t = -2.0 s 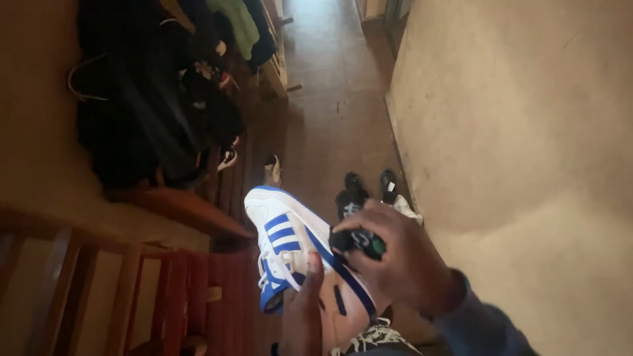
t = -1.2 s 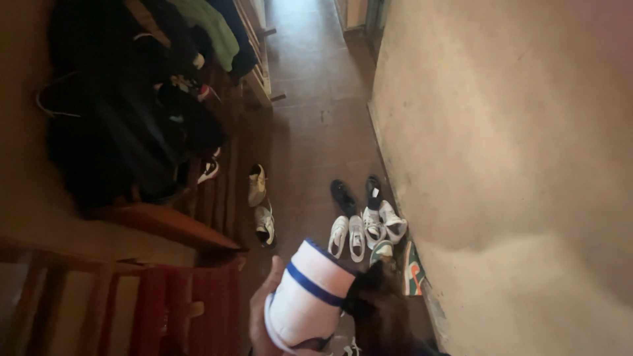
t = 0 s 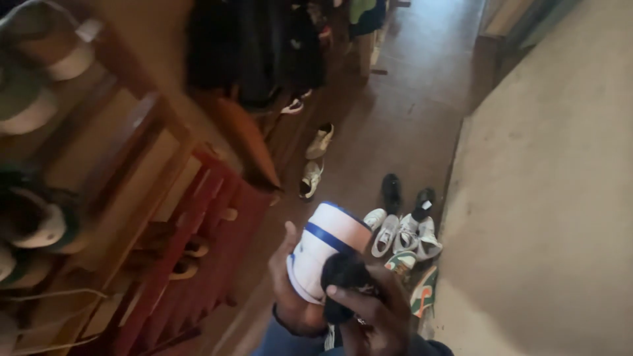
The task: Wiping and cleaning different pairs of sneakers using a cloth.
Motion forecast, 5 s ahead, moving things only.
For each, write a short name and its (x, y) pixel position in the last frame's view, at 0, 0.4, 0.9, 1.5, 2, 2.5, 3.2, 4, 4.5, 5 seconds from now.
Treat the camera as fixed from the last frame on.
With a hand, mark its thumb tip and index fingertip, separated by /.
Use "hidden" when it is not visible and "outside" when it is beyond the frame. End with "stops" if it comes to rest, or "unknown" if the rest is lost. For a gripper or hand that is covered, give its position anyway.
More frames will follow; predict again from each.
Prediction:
white sneaker with blue stripes: (326, 249) (250, 260) (170, 274) (204, 276) (205, 228) (254, 242) (241, 245) (236, 245) (249, 241) (223, 269)
black cloth: (346, 285) (285, 294) (218, 305) (281, 238) (241, 267) (267, 180) (241, 268) (244, 252) (229, 264) (220, 266)
left hand: (286, 223)/(335, 228) (199, 230)/(239, 221) (127, 245)/(175, 239) (152, 269)/(192, 248) (252, 299)/(265, 270) (295, 316)/(287, 276) (274, 297)/(269, 269) (268, 312)/(258, 297) (210, 254)/(244, 245) (229, 288)/(245, 278)
right hand: (335, 301)/(335, 287) (302, 274)/(303, 255) (196, 327)/(209, 310) (281, 244)/(280, 229) (252, 300)/(231, 268) (259, 194)/(255, 169) (228, 308)/(227, 263) (238, 272)/(238, 249) (220, 284)/(219, 259) (218, 288)/(205, 253)

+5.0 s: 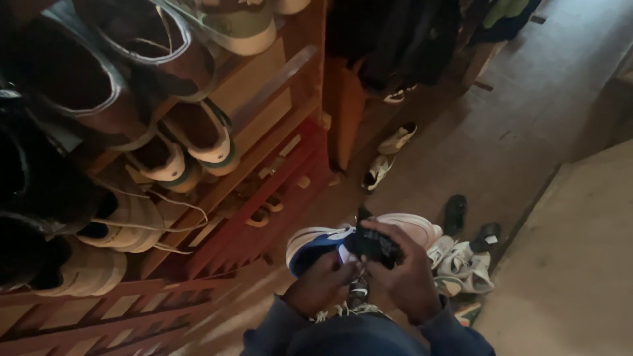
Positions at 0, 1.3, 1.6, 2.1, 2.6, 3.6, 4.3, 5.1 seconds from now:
white sneaker with blue stripes: (351, 242) (361, 242) (369, 239) (383, 231) (376, 232) (284, 123) (329, 41) (332, 40)
black cloth: (374, 242) (369, 266) (392, 262) (373, 272) (373, 270) (342, 202) (365, 72) (350, 75)
left hand: (355, 261)/(367, 258) (363, 286)/(368, 272) (363, 286)/(370, 251) (337, 231)/(368, 239) (335, 237)/(364, 237) (292, 148)/(307, 146) (302, 185)/(312, 172) (310, 189)/(319, 181)
right hand: (366, 261)/(364, 225) (353, 278)/(358, 261) (377, 257)/(383, 248) (357, 282)/(364, 268) (358, 286)/(361, 265) (327, 205)/(333, 173) (370, 37)/(359, 44) (359, 25)/(347, 31)

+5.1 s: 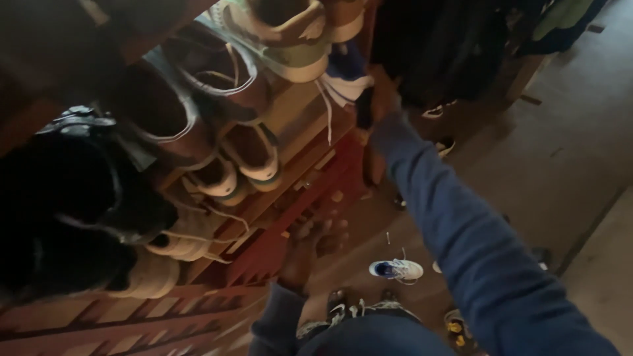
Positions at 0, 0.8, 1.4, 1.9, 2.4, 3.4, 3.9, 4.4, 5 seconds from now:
white sneaker with blue stripes: (346, 75) (367, 80) stops
white sneaker with blue stripes: (396, 269) (396, 269) (396, 269) (396, 269) (396, 269) (401, 290) (454, 285) (433, 249) (440, 266)
black cloth: (364, 109) (396, 349) outside (410, 313) (389, 305) (391, 311) (430, 313) (513, 317) (531, 331)
left hand: (324, 224)/(334, 214) (395, 326)/(400, 322) (408, 341)/(409, 342) (399, 293)/(398, 295) (381, 284)/(376, 279) (380, 296)/(382, 294) (419, 301)/(422, 293) (422, 302)/(429, 288) (443, 309)/(448, 294)
right hand: (371, 63)/(360, 66) (406, 320)/(393, 316) (423, 342)/(416, 342) (414, 297)/(413, 300) (390, 294)/(394, 294) (390, 301)/(395, 299) unknown

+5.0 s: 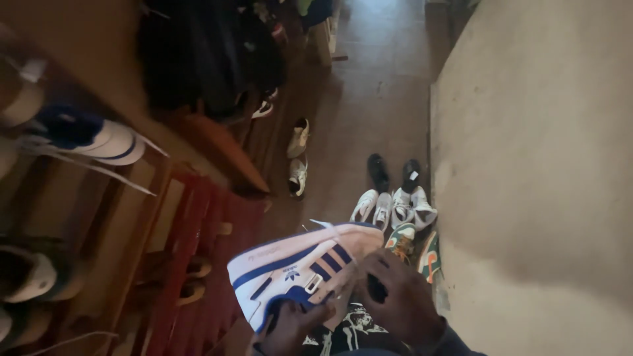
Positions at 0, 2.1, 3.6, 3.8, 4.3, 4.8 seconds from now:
white sneaker with blue stripes: (299, 272) hidden (284, 289) (281, 299) (279, 291) (286, 297)
black cloth: (376, 288) (356, 252) (307, 314) (370, 266) (317, 318) (372, 278)
right hand: (358, 282)/(355, 266) (363, 262)/(366, 230) (311, 325)/(296, 304) (360, 270)/(360, 254) (321, 353)/(300, 336) (367, 276)/(371, 257)

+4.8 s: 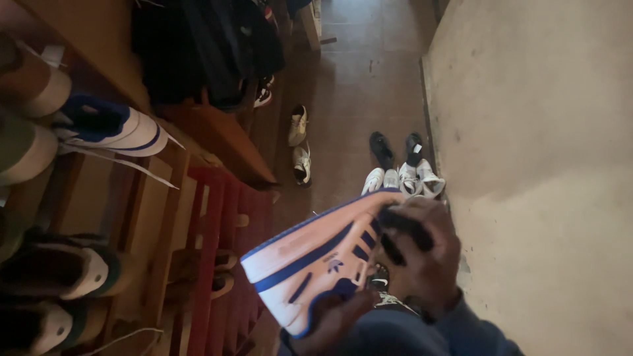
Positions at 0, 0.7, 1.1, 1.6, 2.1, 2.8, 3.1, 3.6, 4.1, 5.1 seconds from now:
white sneaker with blue stripes: (316, 262) (332, 271) (317, 294) (338, 233) (339, 274) (351, 264) (348, 259) (328, 257) (328, 256) (359, 265)
black cloth: (401, 232) (385, 252) (336, 257) (363, 247) (340, 223) (366, 208) (374, 220) (371, 257) (368, 262) (386, 239)
left hand: (372, 299)/(368, 285) (370, 308)/(370, 281) (366, 306)/(372, 268) (334, 243)/(357, 240) (318, 240)/(346, 252) (319, 219)/(371, 224) (328, 228)/(357, 258) (343, 226)/(346, 265) (373, 262)/(351, 290) (366, 286)/(362, 268)
right hand: (395, 232)/(398, 212) (375, 255)/(374, 231) (325, 281)/(317, 248) (358, 280)/(363, 248) (342, 220)/(336, 209) (371, 212)/(363, 197) (375, 215)/(368, 197) (362, 227)/(358, 218) (368, 252)/(362, 244) (382, 222)/(385, 199)

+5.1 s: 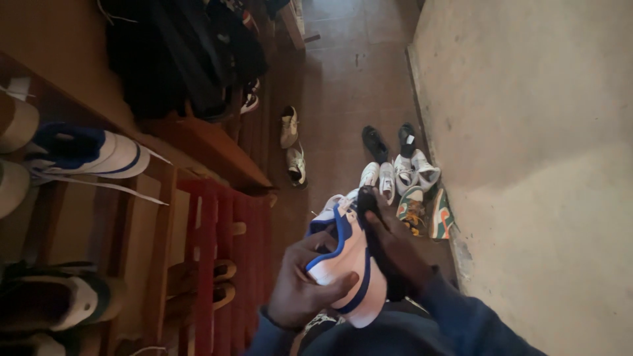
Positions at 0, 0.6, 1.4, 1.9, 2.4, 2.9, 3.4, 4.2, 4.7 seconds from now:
white sneaker with blue stripes: (346, 259) (325, 270) (320, 274) (320, 266) (324, 278) (333, 276) (354, 283) (362, 288) (366, 285)
black cloth: (376, 229) (365, 256) (374, 226) (360, 260) (408, 213) (394, 234) (391, 231) (387, 234) (403, 240)
left hand: (354, 279)/(349, 261) (325, 283)/(327, 255) (294, 290)/(304, 260) (298, 287)/(302, 272) (296, 318)/(298, 306) (343, 312)/(339, 302) (366, 324)/(347, 292) (371, 333)/(347, 319) (362, 311)/(345, 280)
right hand: (370, 212)/(371, 189) (369, 239)/(361, 207) (392, 244)/(375, 222) (366, 287)/(359, 264) (413, 229)/(407, 206) (392, 214)/(395, 210) (384, 199)/(375, 194) (373, 215)/(363, 225) (381, 221)/(372, 234)

